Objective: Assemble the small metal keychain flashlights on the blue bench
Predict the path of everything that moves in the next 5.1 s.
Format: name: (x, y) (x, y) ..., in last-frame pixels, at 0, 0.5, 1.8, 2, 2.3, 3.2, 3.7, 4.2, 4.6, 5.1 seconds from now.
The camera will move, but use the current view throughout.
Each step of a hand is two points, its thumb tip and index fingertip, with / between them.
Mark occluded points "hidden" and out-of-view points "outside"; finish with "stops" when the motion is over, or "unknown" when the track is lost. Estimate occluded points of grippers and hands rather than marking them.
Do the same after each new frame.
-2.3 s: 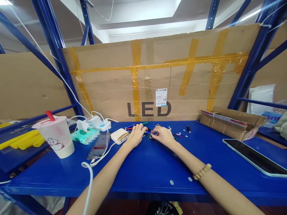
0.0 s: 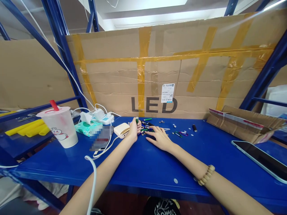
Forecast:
green metal flashlight tube: (137, 121) (147, 126) (146, 126) (147, 127) (147, 127) (135, 121) (141, 123) (144, 125) (146, 127) (146, 127)
left hand: (137, 118)/(137, 124) (149, 123)/(147, 130) (146, 121)/(143, 129) (147, 121)/(144, 130) (146, 122)/(145, 130) (135, 117)/(134, 124) (141, 119)/(138, 126) (143, 121)/(141, 129) (146, 122)/(142, 131) (144, 122)/(143, 131)
right hand: (147, 138)/(144, 133) (146, 138)/(145, 136) (152, 127)/(149, 126) (151, 127)/(150, 127) (152, 126)/(150, 127) (145, 138)/(142, 128) (147, 138)/(146, 138) (152, 125)/(151, 125) (151, 127)/(149, 128) (150, 128)/(148, 129)

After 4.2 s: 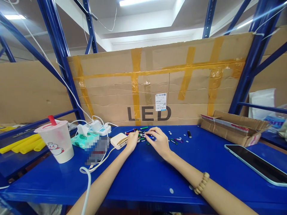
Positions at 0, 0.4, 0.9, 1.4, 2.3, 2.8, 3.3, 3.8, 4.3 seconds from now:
green metal flashlight tube: (139, 134) (142, 136) (142, 137) (135, 131) (133, 133) (133, 134) (136, 134) (143, 136) (144, 136)
left hand: (138, 130)/(137, 138) (141, 131)/(138, 140) (140, 131)/(139, 140) (133, 128)/(134, 134) (132, 131)/(134, 135) (132, 131)/(134, 136) (134, 131)/(137, 136) (143, 131)/(142, 139) (142, 130)/(142, 140)
right hand: (146, 134)/(146, 134) (146, 136)/(144, 137) (145, 137)/(144, 138) (163, 121)/(161, 119) (180, 129)/(176, 128) (171, 135)/(169, 134) (170, 133)/(169, 132) (153, 129)/(154, 128) (148, 137)/(148, 135)

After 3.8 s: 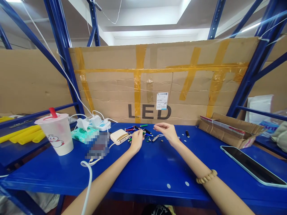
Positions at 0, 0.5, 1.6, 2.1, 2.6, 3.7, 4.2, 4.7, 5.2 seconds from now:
green metal flashlight tube: (143, 133) (144, 133) hidden (147, 140) (146, 137) (140, 131) (136, 132) (140, 129) (141, 130)
thin dark rod tool: (172, 140) (172, 140) (172, 140) (172, 140) (172, 140) (171, 140) (169, 137) (152, 136) (151, 138)
left hand: (143, 128)/(142, 136) (142, 127)/(142, 137) (145, 131)/(141, 141) (147, 135)/(144, 144) (145, 133)/(143, 142) (138, 129)/(139, 134) (133, 125)/(138, 133) (149, 129)/(143, 133) (147, 130)/(142, 132)
right hand: (154, 127)/(154, 126) (148, 134)/(148, 132) (148, 136)/(148, 136) (147, 140)/(151, 148) (147, 137)/(149, 144) (170, 138)/(171, 135) (172, 138)/(171, 136) (149, 136)/(147, 136) (146, 139)/(145, 138)

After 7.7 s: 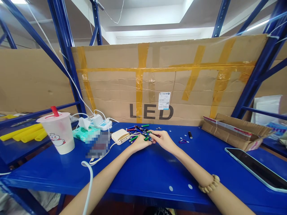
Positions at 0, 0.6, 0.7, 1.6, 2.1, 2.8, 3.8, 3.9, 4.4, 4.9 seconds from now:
green metal flashlight tube: (147, 139) (146, 137) (144, 134) (145, 133) (146, 135) (144, 133) (146, 132) (146, 132) (146, 132) (144, 130)
thin dark rod tool: (156, 135) (156, 135) (155, 136) (154, 137) (153, 141) (158, 133) (158, 133) (158, 133) (159, 132) (168, 132)
left hand: (150, 142)/(153, 143) (149, 141)/(148, 142) (148, 138)/(145, 140) (152, 129)/(149, 137) (151, 134)/(145, 140) (152, 131)/(150, 134) (154, 134)/(153, 134) (154, 134)/(152, 134) (154, 133)/(153, 133) (153, 131)/(151, 129)
right hand: (150, 134)/(146, 134) (149, 134)/(146, 134) (149, 135)/(146, 138) (148, 137)/(145, 135) (148, 142)/(153, 146) (154, 132)/(153, 136) (153, 131)/(151, 132) (154, 131)/(150, 131) (153, 130)/(150, 128) (166, 133)/(166, 134)

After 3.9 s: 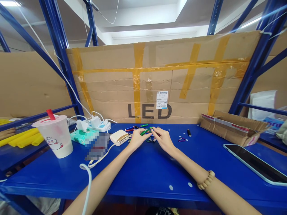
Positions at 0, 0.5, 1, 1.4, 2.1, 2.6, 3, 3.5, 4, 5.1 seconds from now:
green metal flashlight tube: (145, 132) (145, 132) (143, 130) (144, 130) (146, 133) (147, 135) (148, 135) (148, 140) (150, 142) (153, 144)
thin dark rod tool: (157, 133) (157, 132) (167, 131) (171, 136) hidden hidden hidden hidden hidden (177, 138)
small flashlight end cap: hidden hidden hidden hidden (153, 125) (152, 134) (151, 132) (150, 140) (152, 141) (155, 143)
left hand: (153, 134)/(151, 134) (153, 133)/(152, 132) (151, 130)/(150, 129) (152, 129)/(152, 130) (154, 134)/(154, 133) (155, 137)/(152, 139) (151, 127)/(147, 139) (151, 132)/(144, 142) (151, 134)/(147, 148) (152, 137)/(148, 150)
right hand: (152, 130)/(149, 130) (152, 130)/(148, 128) (165, 132)/(165, 133) (169, 137)/(171, 140) (156, 131)/(153, 126) (154, 135)/(154, 135) (152, 131)/(152, 132) (151, 138)/(152, 138) (152, 140)/(156, 148) (152, 143)/(157, 152)

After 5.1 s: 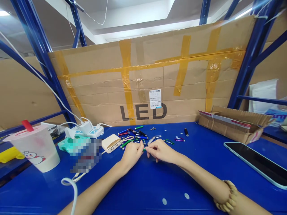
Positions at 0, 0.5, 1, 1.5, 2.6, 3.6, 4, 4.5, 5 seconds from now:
green metal flashlight tube: (144, 150) (146, 146) (148, 143) (144, 147) (145, 145) hidden hidden (165, 138) (168, 138)
small flashlight end cap: (146, 149) (147, 145) (149, 141) (147, 146) hidden hidden hidden hidden hidden
left hand: (143, 141)/(140, 156) (144, 139)/(144, 152) (149, 139)/(150, 143) (147, 139)/(146, 150) (145, 135)/(144, 150) (140, 137)/(139, 142) (151, 135)/(148, 143) (174, 134)/(169, 140) (179, 135)/(171, 141)
right hand: (143, 150)/(149, 158) (145, 143)/(149, 152) (147, 139)/(151, 149) (148, 145)/(147, 146) (151, 132)/(153, 145) (149, 145)/(150, 142) (156, 139)/(156, 136) (170, 143)/(168, 142) (179, 154)/(172, 143)

